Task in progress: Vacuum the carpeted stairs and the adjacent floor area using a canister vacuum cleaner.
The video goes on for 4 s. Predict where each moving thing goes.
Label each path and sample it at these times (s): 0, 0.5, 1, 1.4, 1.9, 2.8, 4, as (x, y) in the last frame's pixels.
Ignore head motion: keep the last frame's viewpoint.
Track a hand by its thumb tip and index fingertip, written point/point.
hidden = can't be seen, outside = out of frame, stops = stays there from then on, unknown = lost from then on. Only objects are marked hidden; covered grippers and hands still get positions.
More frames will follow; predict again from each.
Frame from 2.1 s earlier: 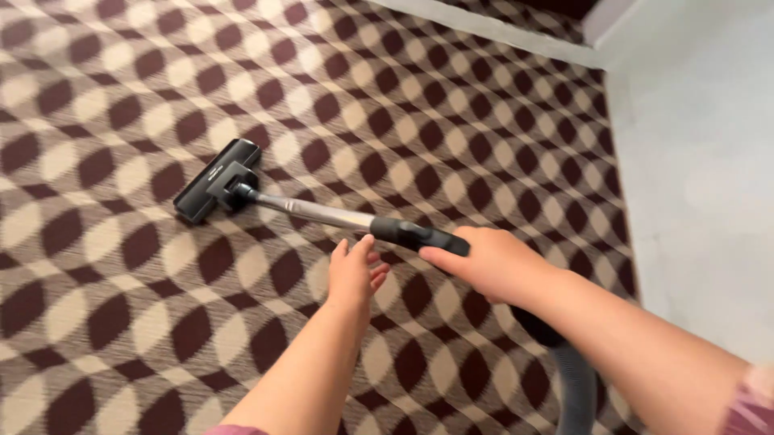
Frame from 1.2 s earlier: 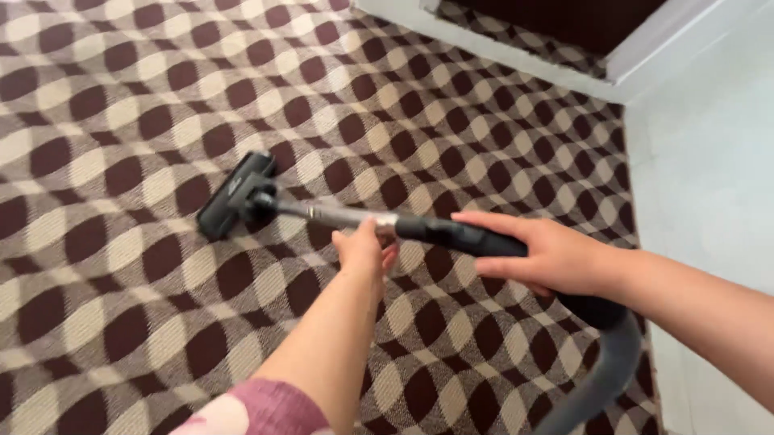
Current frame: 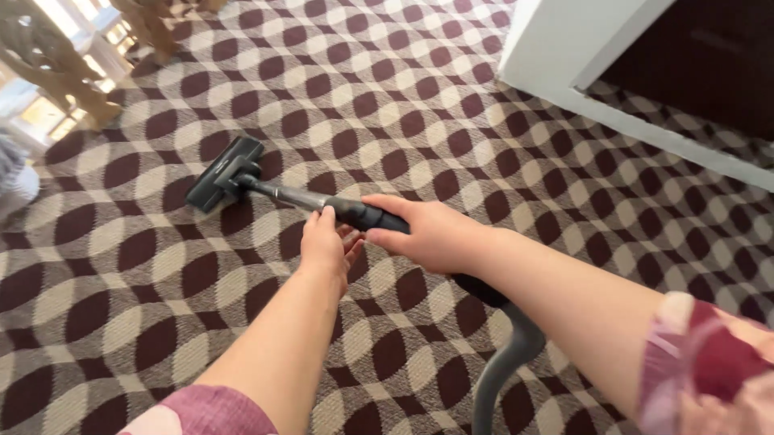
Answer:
vacuum cleaner wand with black floor head and gray hose: (319, 203) (440, 235) (239, 173) (118, 124) (291, 183) (267, 127) (357, 194)
left hand: (325, 209)/(327, 207) (442, 228)/(414, 232) (247, 174)/(249, 184) (134, 126)/(153, 139) (316, 172)/(312, 187) (300, 135)/(293, 146) (389, 206)/(361, 202)
right hand: (372, 237)/(363, 199) (557, 260)/(518, 218) (272, 180)/(272, 150) (121, 126)/(135, 106) (319, 199)/(327, 166) (274, 128)/(294, 117) (361, 230)/(397, 219)

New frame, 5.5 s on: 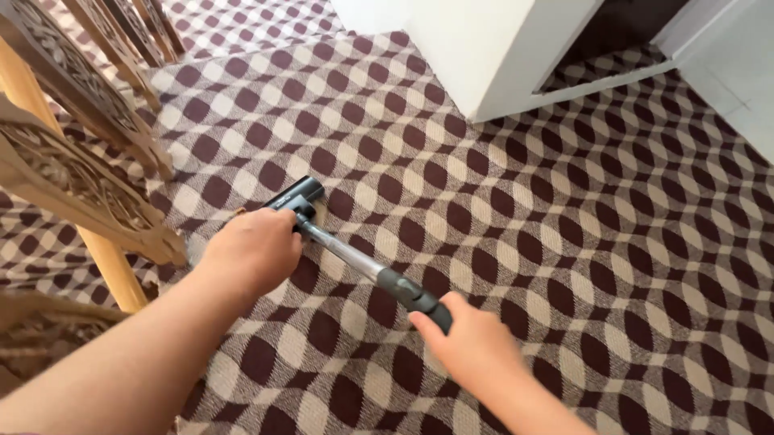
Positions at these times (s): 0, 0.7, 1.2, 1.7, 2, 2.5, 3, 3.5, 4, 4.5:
vacuum cleaner wand with black floor head and gray hose: (370, 268) (223, 176) (197, 170) (234, 129) (236, 123) (193, 88) (166, 46) (154, 66) (172, 49) (284, 88)
left hand: (292, 236)/(282, 240) (142, 161)/(144, 159) (119, 138)/(134, 143) (129, 116)/(130, 125) (100, 41)/(108, 54) (88, 19)/(111, 16) (80, 20)/(98, 30) (61, 15)/(90, 39) (71, 25)/(78, 36) (91, 63)/(97, 57)
right hand: (417, 320)/(441, 336) (240, 227)/(254, 192) (199, 223)/(231, 199) (257, 156)/(273, 139) (260, 149)/(282, 139) (203, 112)/(226, 102) (164, 56)/(183, 60) (147, 102)/(177, 105) (190, 63)/(212, 59) (319, 108)/(341, 116)

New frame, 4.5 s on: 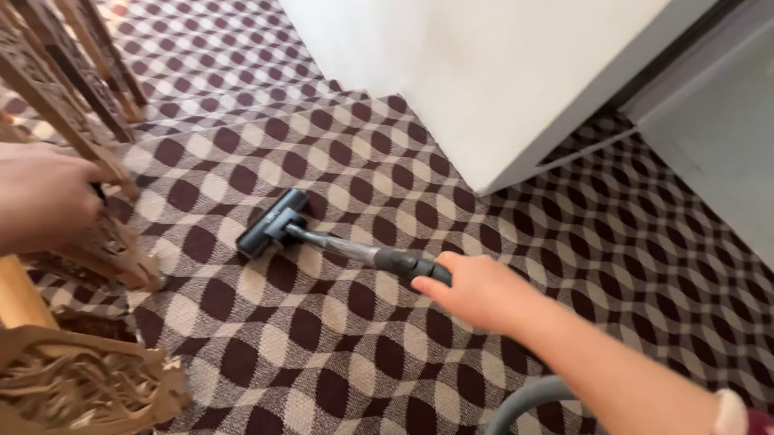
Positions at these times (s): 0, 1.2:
vacuum cleaner wand with black floor head and gray hose: (365, 254) (411, 244)
left hand: (92, 207)/(96, 193) (292, 248)/(286, 251)
right hand: (418, 288)/(432, 282) (464, 285)/(482, 281)

